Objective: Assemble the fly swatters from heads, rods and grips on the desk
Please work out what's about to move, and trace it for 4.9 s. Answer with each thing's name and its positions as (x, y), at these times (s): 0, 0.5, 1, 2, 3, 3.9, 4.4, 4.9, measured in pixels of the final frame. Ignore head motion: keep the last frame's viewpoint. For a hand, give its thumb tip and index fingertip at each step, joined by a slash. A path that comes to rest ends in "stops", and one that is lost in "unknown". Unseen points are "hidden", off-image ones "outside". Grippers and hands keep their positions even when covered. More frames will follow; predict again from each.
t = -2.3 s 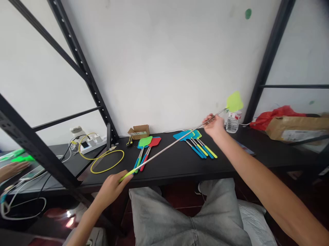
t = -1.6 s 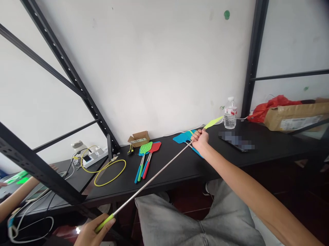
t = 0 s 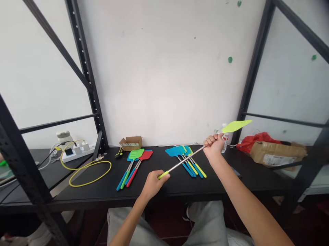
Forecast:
yellow-green telescopic fly swatter: (200, 148) (190, 149) (188, 149) (181, 152) (171, 150) (169, 150) (168, 153) (167, 156)
left hand: (169, 174)/(161, 182) (166, 174)/(158, 181) (165, 173)/(158, 182) (164, 172)/(159, 180) (159, 169)/(160, 179) stops
right hand: (225, 131)/(217, 140) (209, 132)/(201, 142) (205, 132)/(197, 142) (186, 145)/(180, 154) (197, 139)/(192, 135) (182, 131)/(178, 125) (178, 131)/(174, 127) (173, 137)/(172, 131)

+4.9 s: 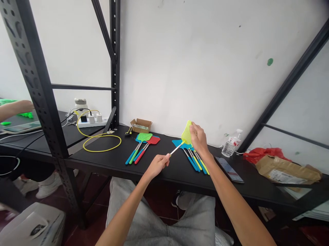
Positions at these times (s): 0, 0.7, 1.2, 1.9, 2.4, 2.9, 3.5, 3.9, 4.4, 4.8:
yellow-green telescopic fly swatter: (180, 144) (181, 144) (171, 138) (187, 145) (186, 146) (186, 148) (184, 146) (173, 148) (191, 147) (198, 148)
left hand: (170, 154)/(167, 167) (170, 154)/(164, 165) (166, 151)/(165, 160) (172, 159)/(171, 160) (173, 158)/(172, 158) (171, 155)/(169, 168) (175, 159)/(173, 172) (174, 158)/(173, 169) stops
right hand: (192, 127)/(190, 122) (191, 130)/(195, 123) (176, 146)/(180, 138) (172, 154)/(167, 151) (174, 155)/(169, 153) (174, 155)/(170, 154) (177, 152)/(172, 155) (177, 154)/(175, 149) (184, 155)/(189, 149) (190, 157)/(203, 156)

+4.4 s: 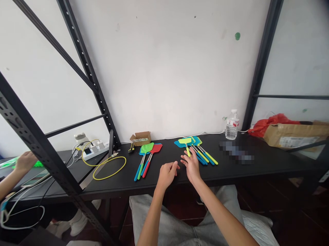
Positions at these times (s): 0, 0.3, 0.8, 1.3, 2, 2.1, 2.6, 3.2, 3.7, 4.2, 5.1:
yellow-green telescopic fly swatter: (187, 146) (194, 145) (196, 147) stops
red telescopic fly swatter: (151, 156) (151, 156) (151, 156) (151, 156) (151, 156) (151, 156) (157, 155) (174, 150) (177, 151) (179, 152) (182, 148)
left hand: (177, 162)/(180, 171) (177, 162)/(180, 171) (177, 162)/(180, 171) (177, 162)/(179, 171) (157, 161)/(154, 160) (154, 163)/(150, 162) (152, 162)/(152, 164) (171, 158)/(170, 160) (173, 160)/(171, 159) (173, 159)/(171, 163) (170, 158)/(170, 157)
right hand: (185, 155)/(190, 147) (192, 154)/(205, 149) (193, 152)/(191, 152) (198, 152)/(194, 155) (182, 157)/(178, 161) (182, 157)/(178, 161) (184, 156)/(178, 160) (178, 155)/(176, 157) (178, 149)/(178, 151) (179, 148)/(179, 150) (184, 145)/(182, 147)

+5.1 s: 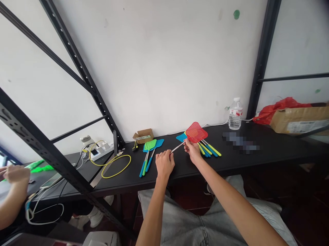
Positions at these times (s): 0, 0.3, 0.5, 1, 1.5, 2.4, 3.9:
right hand: (185, 140)/(183, 141) (178, 145)/(175, 148) (181, 142)/(178, 146) (184, 141)/(181, 143) (180, 143)/(177, 147) (176, 149)/(175, 153) (190, 139)/(187, 143)

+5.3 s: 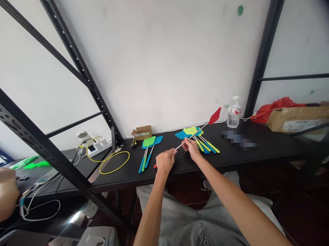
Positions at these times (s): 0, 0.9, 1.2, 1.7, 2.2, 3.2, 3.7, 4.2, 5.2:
red telescopic fly swatter: (189, 139) (174, 148) (171, 151) (169, 154) (168, 156) (152, 168) (153, 172) (159, 168) (166, 162)
left hand: (175, 151)/(175, 152) (146, 168)/(146, 166) (141, 174)/(142, 170) (137, 181)/(137, 178) (122, 196)/(120, 196) unknown
right hand: (185, 138)/(182, 144) (186, 136)/(183, 142) (186, 136)/(182, 143) (191, 134)/(187, 140) (192, 134)/(188, 141) (192, 134)/(187, 140) (197, 133)/(191, 139) stops

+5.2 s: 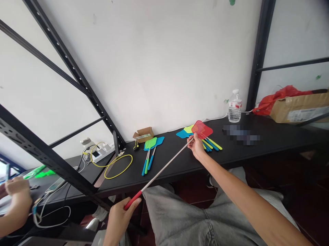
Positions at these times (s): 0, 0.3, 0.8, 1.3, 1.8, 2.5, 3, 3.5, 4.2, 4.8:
red telescopic fly swatter: (168, 163) (174, 159) (181, 152) (184, 148) (184, 143) (176, 136) (179, 136) (186, 134) (188, 140) (188, 140)
left hand: (139, 200)/(125, 213) (151, 188)/(141, 201) (168, 174)/(159, 186) (170, 166)/(161, 178) (177, 159)/(172, 171) (175, 153)/(177, 161) (178, 155)/(180, 159) (178, 158)/(180, 162) (178, 158)/(180, 162) (155, 155)/(152, 157)
right hand: (197, 132)/(191, 140) (198, 131)/(192, 139) (193, 133)/(188, 141) (196, 132)/(190, 139) (188, 135)/(183, 143) (175, 147)/(173, 152) (178, 143)/(180, 149) (190, 138)/(192, 142) (183, 151)/(182, 151) (184, 151)/(183, 151)

